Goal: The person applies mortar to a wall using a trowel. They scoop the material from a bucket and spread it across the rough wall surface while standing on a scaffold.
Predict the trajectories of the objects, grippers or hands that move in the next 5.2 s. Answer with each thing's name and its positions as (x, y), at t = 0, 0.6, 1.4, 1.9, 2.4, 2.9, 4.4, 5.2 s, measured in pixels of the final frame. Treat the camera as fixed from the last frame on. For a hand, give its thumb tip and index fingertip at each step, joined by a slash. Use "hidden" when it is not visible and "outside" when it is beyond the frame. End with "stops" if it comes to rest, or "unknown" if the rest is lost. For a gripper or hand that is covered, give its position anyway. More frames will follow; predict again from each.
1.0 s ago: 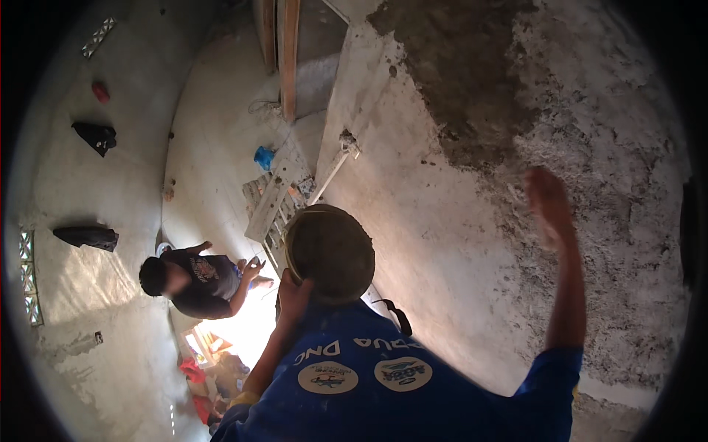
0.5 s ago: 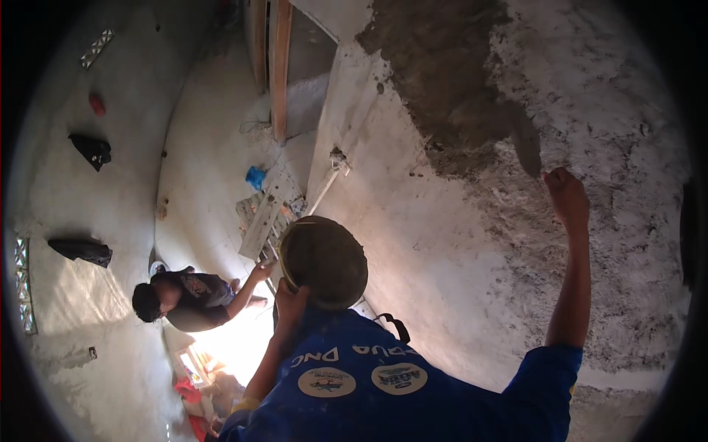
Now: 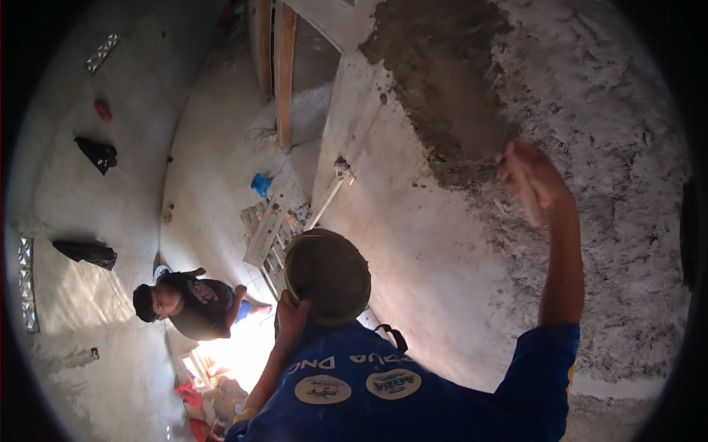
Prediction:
pointed metal trowel: (487, 141) (345, 285) (475, 215) (482, 212) (481, 229) (450, 186) (347, 273) (358, 214)
right hand: (504, 154)/(500, 166) (367, 281)/(369, 279) (497, 243)/(493, 247) (502, 232)/(501, 239) (513, 248)/(514, 251) (473, 208)/(475, 210) (366, 269)/(371, 265) (406, 233)/(408, 234)

